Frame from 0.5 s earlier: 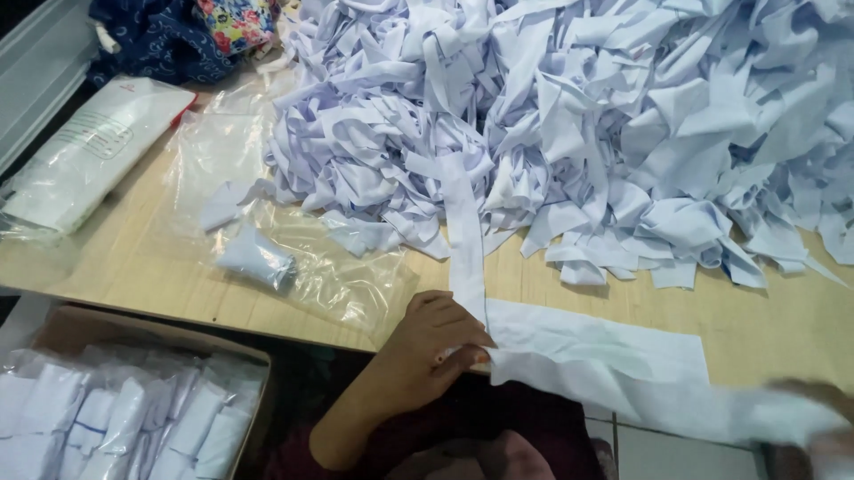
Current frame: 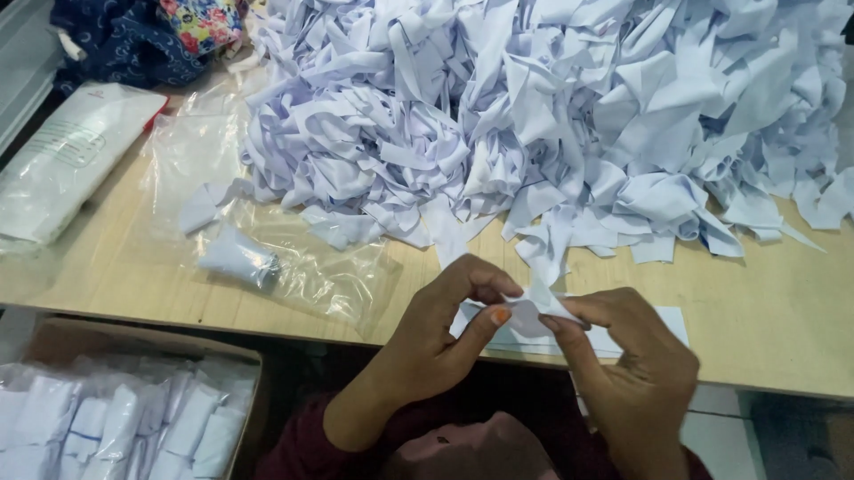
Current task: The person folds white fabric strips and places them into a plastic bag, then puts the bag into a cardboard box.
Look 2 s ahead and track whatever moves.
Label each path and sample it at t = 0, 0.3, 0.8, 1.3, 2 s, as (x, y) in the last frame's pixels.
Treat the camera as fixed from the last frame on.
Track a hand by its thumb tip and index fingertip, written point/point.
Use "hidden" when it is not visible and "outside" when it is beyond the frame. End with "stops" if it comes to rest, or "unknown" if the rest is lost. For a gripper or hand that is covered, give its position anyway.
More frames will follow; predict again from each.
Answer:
white fabric strip: (536, 296) (657, 318) (693, 325) (559, 316) (556, 316)
left hand: (502, 308)/(515, 290) (584, 353)/(584, 343) (520, 352)/(518, 351) (451, 295)/(449, 286) (436, 297)/(447, 277)
right hand: (545, 315)/(561, 308) (746, 296)/(727, 319) outside (672, 325)/(693, 307) (682, 330)/(698, 308)

